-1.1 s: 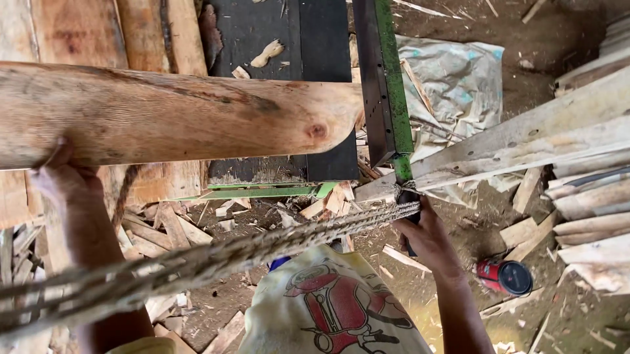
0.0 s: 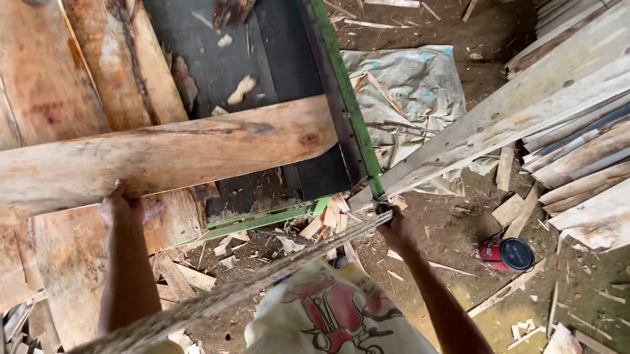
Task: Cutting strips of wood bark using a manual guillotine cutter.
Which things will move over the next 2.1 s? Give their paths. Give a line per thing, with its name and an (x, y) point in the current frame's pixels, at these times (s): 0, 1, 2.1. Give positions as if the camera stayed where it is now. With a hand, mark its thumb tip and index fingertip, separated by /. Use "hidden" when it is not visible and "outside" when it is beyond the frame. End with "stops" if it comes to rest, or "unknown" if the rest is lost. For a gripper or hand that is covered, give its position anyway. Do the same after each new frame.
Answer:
long wood veneer strip: (157, 157) (152, 156) (295, 96)
green guillotine blade lever with black handle: (345, 103) (366, 81) (366, 81)
left hand: (114, 180)/(114, 180) (99, 155)/(89, 149) (294, 207)/(289, 194)
right hand: (382, 219)/(387, 203) (343, 235)/(371, 208) (352, 229)/(354, 212)

